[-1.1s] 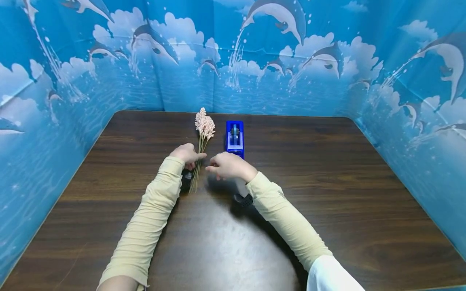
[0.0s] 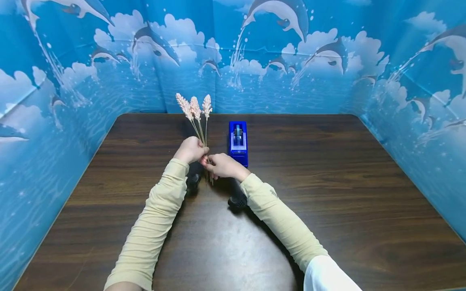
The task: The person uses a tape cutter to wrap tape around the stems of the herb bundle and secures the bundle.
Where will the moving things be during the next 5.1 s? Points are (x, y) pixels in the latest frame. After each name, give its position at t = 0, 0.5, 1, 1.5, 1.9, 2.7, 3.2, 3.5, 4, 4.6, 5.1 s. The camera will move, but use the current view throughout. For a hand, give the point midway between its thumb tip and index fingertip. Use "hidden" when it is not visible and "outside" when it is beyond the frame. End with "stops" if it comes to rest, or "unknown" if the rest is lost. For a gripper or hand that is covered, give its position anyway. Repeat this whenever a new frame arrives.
pale pink herb bundle: (200, 129) (183, 104) (186, 110) (185, 118) (193, 123) (196, 154) (197, 156) (195, 156) (198, 157) (200, 157) (205, 162)
left hand: (201, 153) (204, 129) (210, 123) (216, 123) (224, 128) (228, 157) (229, 159) (228, 160) (229, 162) (232, 163) (235, 161)
right hand: (201, 167) (205, 145) (220, 144) (235, 127) (240, 136) (247, 151) (247, 155) (247, 154) (236, 148) stops

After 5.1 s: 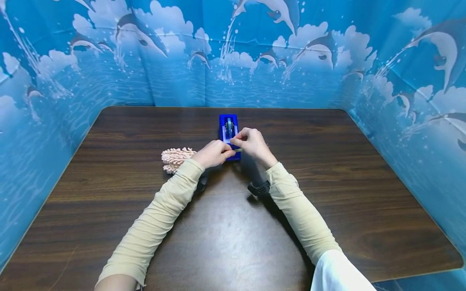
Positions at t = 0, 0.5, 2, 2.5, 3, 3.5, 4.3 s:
pale pink herb bundle: (195, 158) (195, 155) (185, 148) (185, 148) (184, 147) (184, 147) (177, 156)
left hand: (226, 156) (228, 148) (218, 149) (218, 149) (219, 150) (218, 151) (214, 157)
right hand: (228, 141) (231, 143) (233, 142) (231, 139) (231, 142) (231, 145) (234, 153)

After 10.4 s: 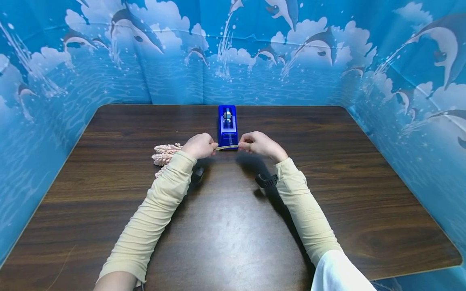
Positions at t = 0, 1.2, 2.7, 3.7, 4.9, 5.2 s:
pale pink herb bundle: (186, 155) (181, 145) (187, 144) (183, 150) (183, 159) (183, 157)
right hand: (235, 147) (235, 146) (236, 141) (231, 148) (237, 157) (236, 155)

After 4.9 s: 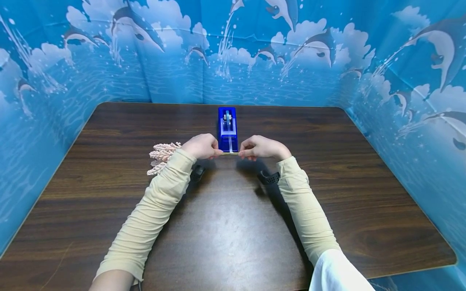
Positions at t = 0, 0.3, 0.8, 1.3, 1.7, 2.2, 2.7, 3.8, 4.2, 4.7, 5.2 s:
pale pink herb bundle: (183, 157) (182, 155) (183, 151) (182, 150) (180, 151) (183, 154) (184, 150) (182, 147) (184, 147) (184, 143) (183, 149)
left hand: (212, 155) (211, 155) (212, 153) (213, 153) (211, 150) (213, 150) (215, 147) (213, 143) (215, 142) (215, 142) (215, 149)
right hand: (236, 156) (236, 154) (237, 154) (237, 154) (236, 152) (238, 150) (239, 145) (236, 145) (235, 146) stops

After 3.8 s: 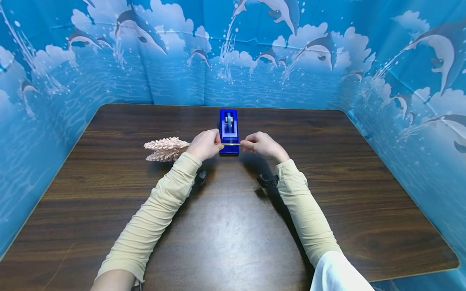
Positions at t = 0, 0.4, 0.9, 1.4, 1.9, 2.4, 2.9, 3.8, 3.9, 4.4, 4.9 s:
pale pink herb bundle: (184, 148) (186, 149) (186, 144) (185, 150) (186, 155) (186, 158) (183, 154) (186, 151) (186, 151) (187, 151) (188, 148)
left hand: (215, 145) (217, 143) (217, 144) (217, 151) (217, 155) (218, 157) (216, 152) stops
right hand: (238, 146) (236, 147) (232, 147) (234, 148) (234, 156) (238, 155) stops

